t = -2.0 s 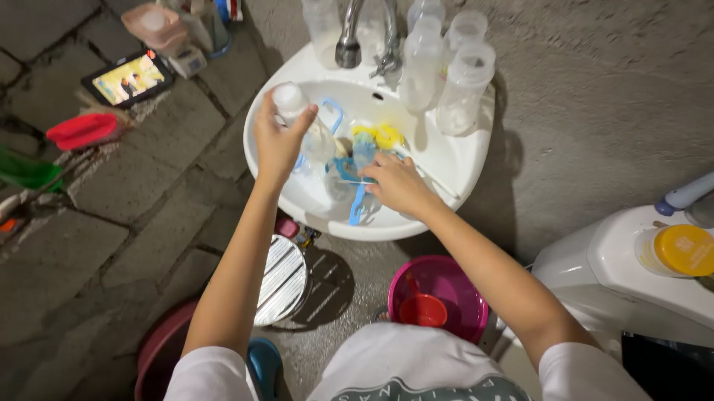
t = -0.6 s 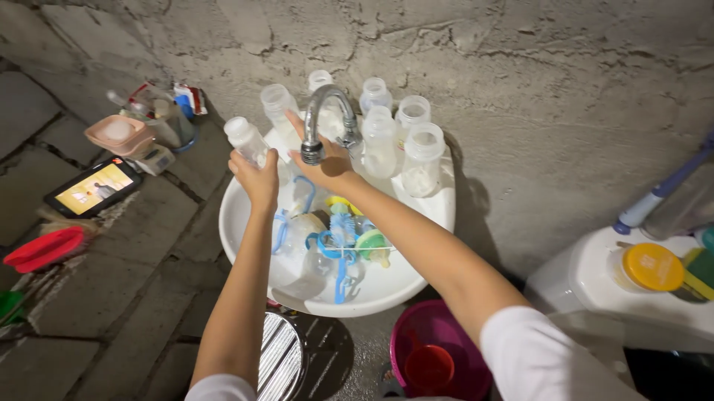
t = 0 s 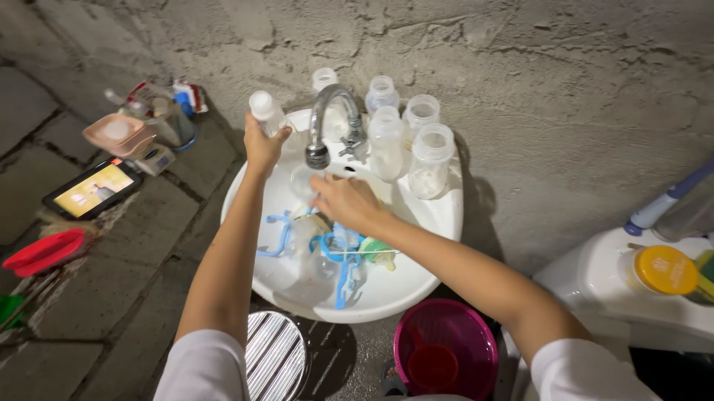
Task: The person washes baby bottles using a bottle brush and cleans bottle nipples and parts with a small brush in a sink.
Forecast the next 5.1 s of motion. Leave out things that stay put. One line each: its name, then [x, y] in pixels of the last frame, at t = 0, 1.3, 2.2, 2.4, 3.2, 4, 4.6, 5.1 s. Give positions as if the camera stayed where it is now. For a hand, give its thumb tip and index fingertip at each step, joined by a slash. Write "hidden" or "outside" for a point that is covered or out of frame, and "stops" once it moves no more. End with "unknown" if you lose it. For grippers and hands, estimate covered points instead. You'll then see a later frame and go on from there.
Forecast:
slim baby bottle with white top: [268, 116] [295, 115] stops
clear wide baby bottle with printed logo: [308, 185] [311, 200] [287, 246] [285, 254] [258, 239] [281, 206] [286, 199] [287, 211]
yellow sponge brush with white handle: [389, 229] [389, 229] [383, 214] [377, 223] [369, 224] [340, 255] [319, 249] [322, 253]
left hand: [289, 130]/[263, 114] [283, 155]/[266, 143] [266, 246]/[297, 238] [265, 256]/[298, 246] [254, 242]/[263, 232] [285, 207]/[295, 210] [293, 210]/[316, 213] [279, 243]/[318, 214]
right hand: [313, 203]/[319, 190] [327, 229]/[327, 210] [408, 235]/[405, 234] [399, 238]/[398, 238] [396, 238]/[390, 228] [364, 278]/[355, 256] [334, 266]/[340, 279] [345, 260]/[329, 271]

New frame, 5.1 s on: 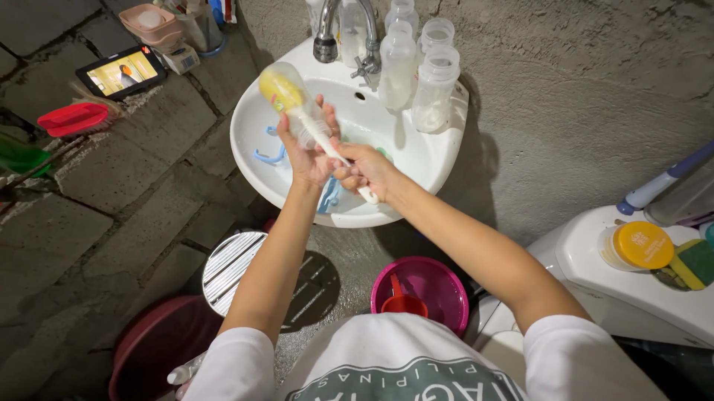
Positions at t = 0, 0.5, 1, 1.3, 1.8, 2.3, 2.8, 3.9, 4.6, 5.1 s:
clear wide baby bottle with printed logo: [292, 102] [293, 118] [298, 113] [283, 100] [285, 99] [298, 111] [305, 105] [281, 95] [282, 96] [295, 117]
yellow sponge brush with white handle: [317, 134] [320, 147] [325, 152] [328, 145] [327, 144] [337, 151] [335, 139] [330, 146] [324, 147] [324, 155]
left hand: [280, 114]/[319, 98] [268, 98]/[299, 100] [284, 91]/[310, 94] [274, 80]/[254, 89] [277, 76]/[250, 76] [306, 94]/[269, 74] [282, 95]/[282, 96] [276, 71]/[252, 67] [274, 67]/[258, 64] [275, 86]/[284, 85]
right hand: [336, 140]/[321, 149] [327, 161]/[322, 165] [339, 152]/[328, 166] [349, 156]/[337, 165] [342, 152]/[331, 162] [345, 168]/[344, 163] [342, 154]/[341, 157] [347, 158]/[336, 166] [341, 160]/[335, 167] [338, 173]/[342, 186]

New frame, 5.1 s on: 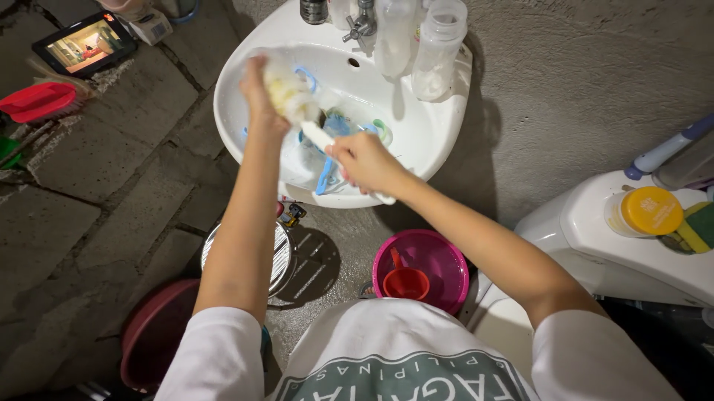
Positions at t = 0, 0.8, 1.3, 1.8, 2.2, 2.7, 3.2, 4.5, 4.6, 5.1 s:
clear wide baby bottle with printed logo: [282, 89] [295, 92] [296, 95] [279, 84] [275, 77] [270, 79] [263, 76] [271, 90] [270, 86] [263, 88]
yellow sponge brush with white handle: [316, 134] [317, 130] [331, 126] [321, 122] [314, 120] [310, 123] [319, 127] [306, 130] [306, 130] [308, 136]
left hand: [257, 54]/[268, 53] [276, 70]/[304, 73] [283, 68]/[258, 69] [286, 67]/[230, 55] [256, 61]/[284, 54] [263, 56]/[238, 48] [270, 57]/[222, 37] [251, 66]/[271, 69] [252, 63]/[267, 65] [243, 66]/[265, 71]
right hand: [333, 152]/[337, 166] [323, 129]/[325, 150] [333, 138]/[341, 136] [323, 130]/[322, 145] [332, 125]/[316, 142] [326, 137]/[318, 148] [335, 149]/[336, 138] [317, 143]/[314, 157] [317, 145]/[313, 156] [325, 145]/[315, 157]

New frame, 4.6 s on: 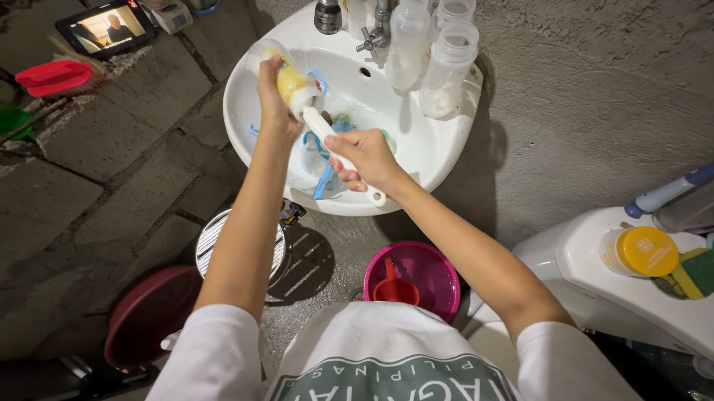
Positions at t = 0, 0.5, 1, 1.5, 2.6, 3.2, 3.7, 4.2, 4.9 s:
clear wide baby bottle with printed logo: [288, 81] [281, 83] [276, 96] [273, 63] [294, 75] [300, 90] [295, 93] [297, 86] [270, 72]
yellow sponge brush with white handle: [319, 127] [324, 130] [322, 132] [323, 113] [333, 126] [331, 147] [322, 150] [336, 150] [329, 134]
left hand: [273, 57]/[286, 60] [264, 59]/[284, 67] [279, 76]/[238, 81] [250, 72]/[290, 72] [273, 49]/[298, 54] [312, 70]/[270, 55] [273, 73]/[304, 77] [299, 74]/[271, 51] [256, 53]/[243, 52]
right hand: [329, 143]/[324, 154] [337, 144]/[325, 155] [328, 157]/[331, 145] [323, 135]/[318, 151] [342, 125]/[328, 139] [337, 149]/[345, 151] [330, 132]/[320, 150] [337, 128]/[332, 151] [337, 145]/[331, 154]

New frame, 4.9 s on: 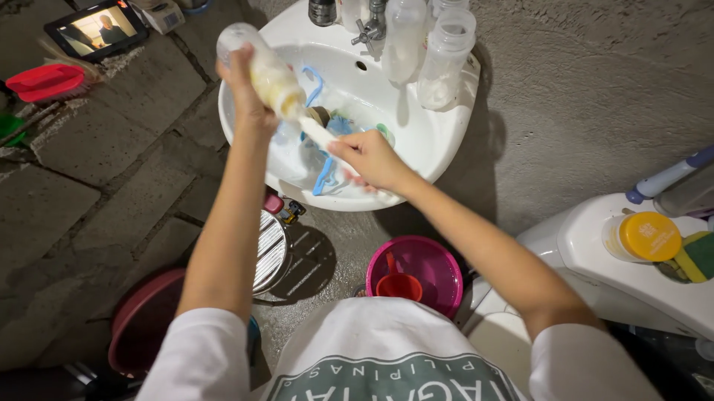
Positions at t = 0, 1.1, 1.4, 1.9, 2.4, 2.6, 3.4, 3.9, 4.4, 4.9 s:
clear wide baby bottle with printed logo: [262, 71] [264, 124] [256, 119] [265, 99] [291, 99] [296, 100] [307, 92] [297, 115] [295, 96] [303, 99]
yellow sponge brush with white handle: [317, 133] [390, 138] stops
blue bristle bottle brush: [330, 162] [342, 131] [348, 109] [347, 128] [320, 131] [322, 132] [331, 126] [328, 131] [323, 129] [329, 128]
left hand: [246, 52]/[234, 52] [254, 113]/[246, 108] [246, 105]/[261, 107] [249, 80]/[271, 82] [284, 81]/[300, 90] [292, 85]/[307, 92] [289, 90]/[325, 91] [283, 95]/[287, 98] [281, 74]/[272, 72] [291, 76]/[271, 76]
right hand: [332, 144]/[327, 153] [358, 163]/[350, 149] [378, 128]/[372, 120] [374, 148]/[372, 134] [334, 140]/[337, 145] [326, 140]/[331, 144] [340, 133]/[330, 130] [335, 137]/[332, 131] [340, 133]/[332, 144] [337, 141]/[339, 152]

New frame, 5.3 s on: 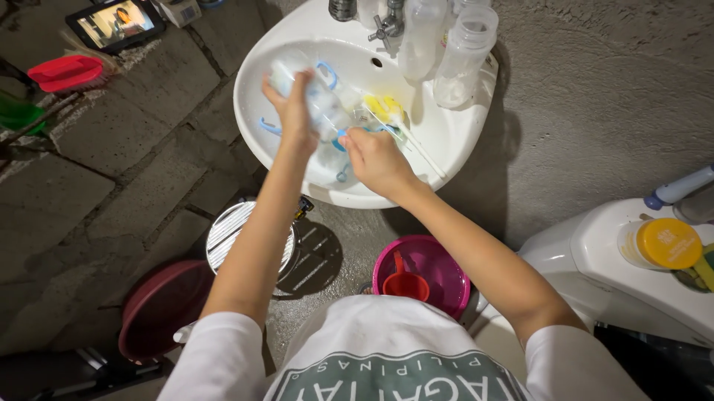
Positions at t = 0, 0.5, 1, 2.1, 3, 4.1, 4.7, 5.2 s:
clear wide baby bottle with printed logo: [309, 96] [306, 98] [305, 84] [306, 103] [278, 90] [281, 102] [293, 102] [297, 103]
blue bristle bottle brush: [335, 128] [339, 126] [332, 121] [334, 138] [339, 130] [355, 160] stops
thin white nipple brush: [377, 118] [377, 118] [377, 118] [377, 118] [377, 118] hidden [364, 132] [332, 134]
left hand: [302, 72]/[266, 76] [302, 72]/[278, 80] [283, 92]/[332, 85] [298, 69]/[273, 81] [276, 67]/[240, 77] [256, 89]/[293, 89] [293, 100]/[286, 92] [280, 100]/[310, 100]
right hand: [341, 137]/[349, 143] [356, 141]/[361, 146] [343, 126]/[335, 138] [351, 154]/[353, 147] [368, 148]/[361, 134] [380, 118]/[378, 117] [370, 132]/[363, 126] [342, 140]/[344, 139]

